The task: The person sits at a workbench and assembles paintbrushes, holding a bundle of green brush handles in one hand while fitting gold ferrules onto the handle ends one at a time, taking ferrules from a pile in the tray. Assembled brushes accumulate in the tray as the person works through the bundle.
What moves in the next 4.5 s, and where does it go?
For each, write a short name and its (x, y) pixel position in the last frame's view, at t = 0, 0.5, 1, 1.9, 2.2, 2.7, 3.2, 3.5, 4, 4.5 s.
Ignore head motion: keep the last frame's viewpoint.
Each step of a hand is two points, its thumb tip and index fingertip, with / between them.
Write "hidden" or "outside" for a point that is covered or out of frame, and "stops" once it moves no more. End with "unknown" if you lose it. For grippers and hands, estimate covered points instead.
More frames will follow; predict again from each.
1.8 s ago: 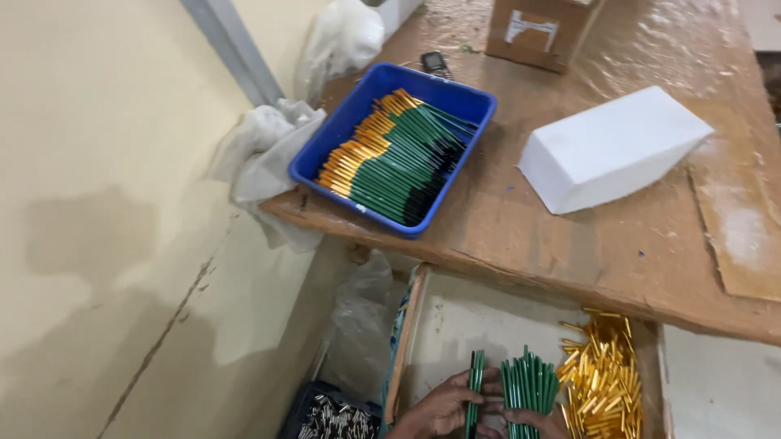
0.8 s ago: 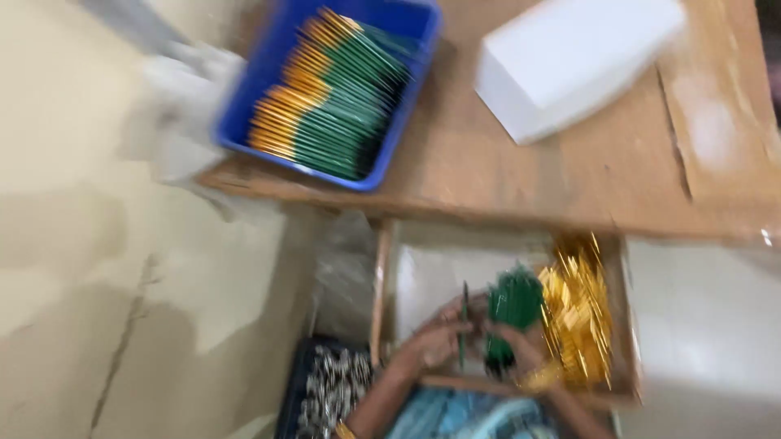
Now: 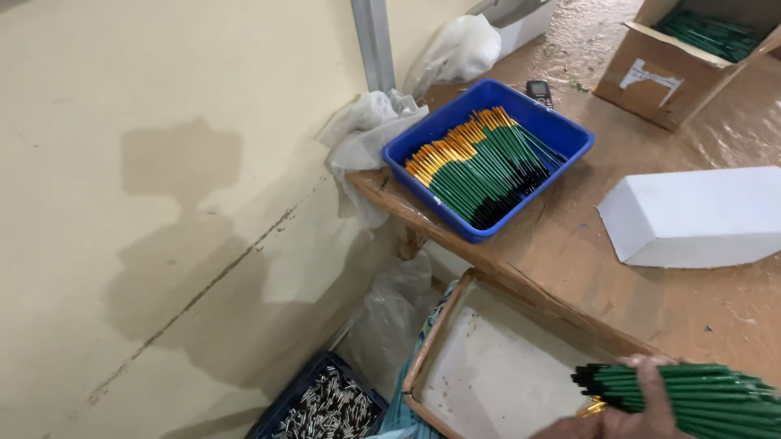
bundle of green brush handles: (683, 396) (734, 401) outside (651, 291) (635, 301) (620, 301) (624, 309) (648, 378) (765, 353) (779, 339)
white cardboard box cover: (696, 217) (696, 217) (696, 217) (696, 217) (696, 217) (696, 217) (696, 217) (696, 217) (760, 248) (713, 181)
right hand: (632, 374)/(654, 365) outside (768, 367)/outside (628, 313)/(648, 279) (607, 319)/(623, 285) (578, 333)/(590, 297) (581, 365)/(583, 359) (582, 433)/(597, 421) (741, 323)/(765, 329) (766, 313)/outside

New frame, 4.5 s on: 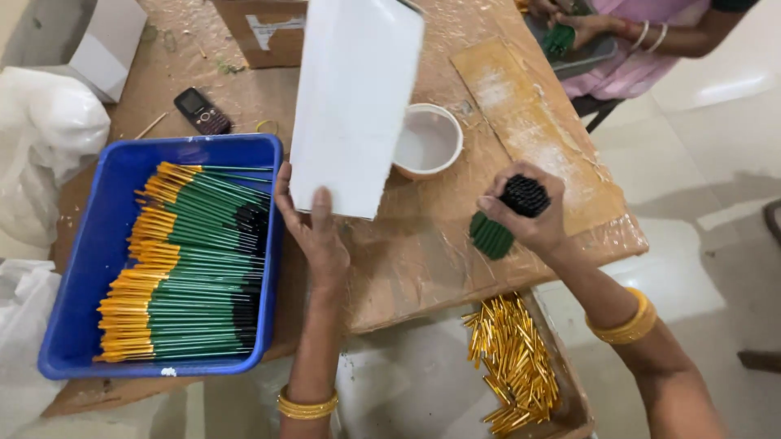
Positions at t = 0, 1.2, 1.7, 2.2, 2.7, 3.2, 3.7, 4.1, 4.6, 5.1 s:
bundle of green brush handles: (508, 216) (418, 111) (420, 114) (499, 61) (533, 69) (532, 70) (550, 111) (541, 287) (409, 424) outside
white cardboard box cover: (354, 107) (276, 106) (303, 103) (366, 101) (408, 120) (398, 118) (398, 119) (352, 212) stops
left hand: (329, 193)/(287, 165) (261, 222)/(273, 197) (276, 210)/(290, 188) (331, 182)/(301, 161) (413, 200)/(351, 145) (406, 195)/(344, 144) (404, 196)/(343, 147) (443, 318)/(427, 294) (434, 438)/(452, 408) outside
right hand: (485, 198)/(503, 190) (390, 100)/(404, 91) (390, 100)/(405, 90) (488, 20)/(505, 17) (533, 24)/(550, 21) (549, 6)/(568, 4) (530, 92)/(547, 92) (521, 302)/(535, 298) outside outside

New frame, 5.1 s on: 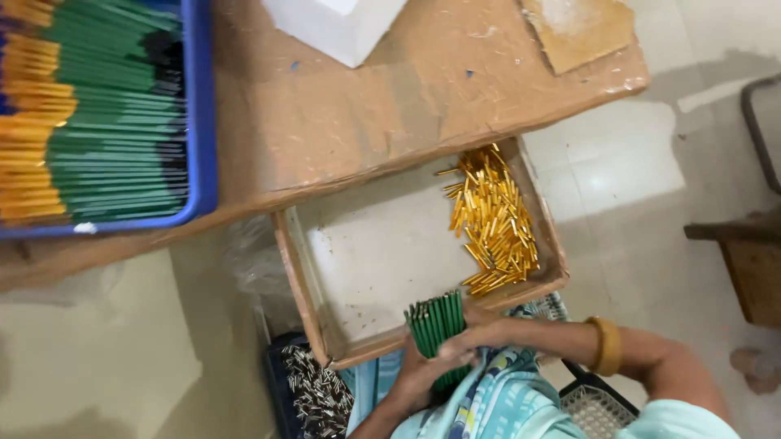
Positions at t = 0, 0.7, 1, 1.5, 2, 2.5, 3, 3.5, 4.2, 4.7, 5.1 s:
bundle of green brush handles: (438, 332) (360, 268) (369, 271) (393, 278) (377, 278) (371, 283) (389, 286) (358, 276) (382, 285) (352, 278) (356, 279)
gold-ferrule paintbrush: hidden hidden hidden hidden (429, 217) (420, 243) (419, 244) (431, 259) stops
gold-ferrule paintbrush: hidden hidden hidden hidden hidden hidden hidden hidden (405, 250) (360, 246) (360, 246)
left hand: (463, 356)/(458, 333) (391, 285)/(384, 271) (397, 290)/(391, 272) (408, 303)/(402, 294) (405, 300)/(399, 286) (405, 303)/(399, 292) (402, 300)/(395, 288) (388, 291)/(383, 276) (397, 299)/(388, 289) (385, 291)/(378, 278) (391, 299)/(387, 282)
right hand: (444, 348)/(422, 315) (495, 276)/(494, 269) (468, 192)/(449, 175) (444, 170)/(435, 156) (436, 214)/(428, 221) (439, 219)/(431, 229) (426, 237)/(422, 241) (432, 187)/(428, 175) (424, 232)/(422, 236) (434, 191)/(432, 182) (425, 210)/(420, 218)

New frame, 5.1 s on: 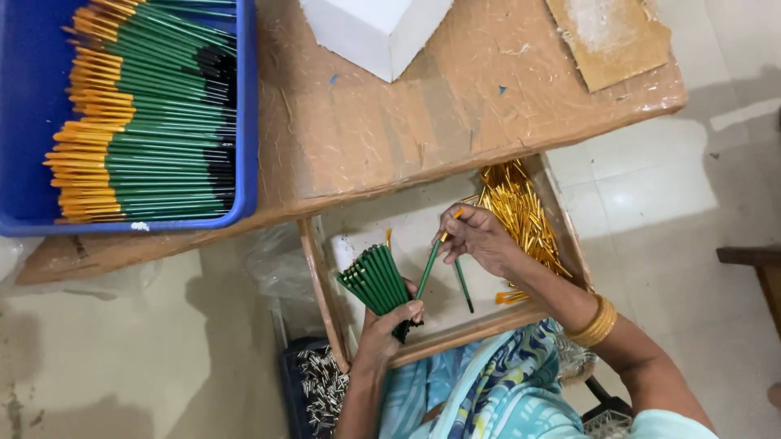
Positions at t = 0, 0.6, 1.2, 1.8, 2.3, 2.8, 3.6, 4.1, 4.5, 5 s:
bundle of green brush handles: (381, 285) (414, 301) (383, 285) (388, 292) (394, 297) (389, 288) (395, 285) (393, 287) (373, 285) (390, 286)
gold-ferrule paintbrush: (437, 248) (411, 241) (411, 241) (411, 241) (411, 241) hidden hidden hidden hidden hidden
gold-ferrule paintbrush: hidden hidden hidden hidden hidden (449, 211) (436, 250) (428, 280) (425, 258) (425, 258)
right hand: (451, 220)/(445, 228) (447, 255)/(449, 253) (463, 197)/(463, 191) (452, 237)/(449, 246) (469, 214)/(463, 200) (450, 217)/(446, 213) (450, 239)/(450, 244) (449, 254)/(447, 257) (466, 219)/(456, 207) (455, 228)/(452, 230)

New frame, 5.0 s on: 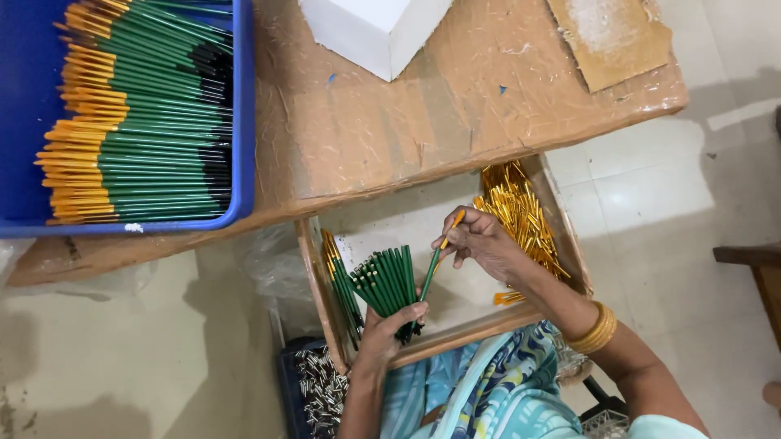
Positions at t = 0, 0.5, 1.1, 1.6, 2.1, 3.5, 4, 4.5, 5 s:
bundle of green brush handles: (388, 287) (383, 282) (397, 300) (372, 287) (385, 289) (375, 292) (390, 276) (407, 278) (442, 305)
gold-ferrule paintbrush: (441, 250) (440, 263) (428, 272) (428, 272) hidden hidden hidden hidden hidden
gold-ferrule paintbrush: hidden hidden hidden (440, 220) (441, 255) (432, 275) (432, 275) hidden hidden
gold-ferrule paintbrush: hidden hidden hidden hidden hidden hidden (446, 243) (457, 252) (455, 258)
left hand: (418, 306)/(415, 291) (414, 311)/(414, 295) (400, 314)/(393, 296) (405, 303)/(400, 289) (418, 301)/(414, 289) (409, 301)/(400, 290) (421, 287)/(419, 278) (434, 292)/(429, 281) (430, 316)/(428, 285)
right hand: (453, 228)/(450, 230) (454, 240)/(454, 241) (455, 245)/(453, 244) (443, 225)/(440, 221) (449, 231)/(449, 236) (487, 190)/(487, 182) (468, 214)/(463, 219) (459, 232)/(459, 239) (451, 243)/(454, 253)

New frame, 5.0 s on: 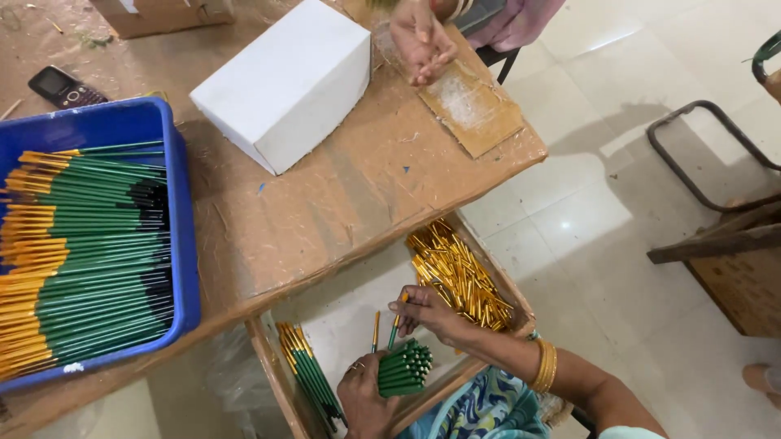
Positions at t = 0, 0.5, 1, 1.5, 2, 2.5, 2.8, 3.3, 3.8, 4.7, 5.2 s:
bundle of green brush handles: (403, 370) (365, 374) (342, 366) (344, 362) (338, 365) (337, 362) (347, 352) (360, 356) (370, 333) hidden hidden
gold-ferrule paintbrush: (397, 321) (374, 346) (374, 346) (374, 346) (374, 346) (374, 346) (374, 346) (374, 346) hidden hidden hidden
gold-ferrule paintbrush: hidden (393, 330) (414, 365) stops
gold-ferrule paintbrush: hidden hidden hidden hidden hidden hidden (394, 286) (381, 322) (348, 347) stops
left hand: (395, 384)/(384, 352) (367, 383)/(354, 370) (371, 380)/(361, 380) (371, 373)/(360, 360) (367, 376)/(360, 367) (367, 371)/(353, 357) (377, 359)/(372, 346) (393, 362)/(385, 352) (383, 351)/(366, 335) unknown
right hand: (395, 307)/(402, 315) (396, 327)/(394, 326) (351, 302)/(332, 249) (411, 252)/(407, 246) (424, 250)/(424, 242) (430, 262)/(424, 254) (406, 278)/(403, 284) (402, 304)/(403, 309) (435, 255)/(436, 256) (428, 261)/(425, 255) (425, 271)/(423, 262)

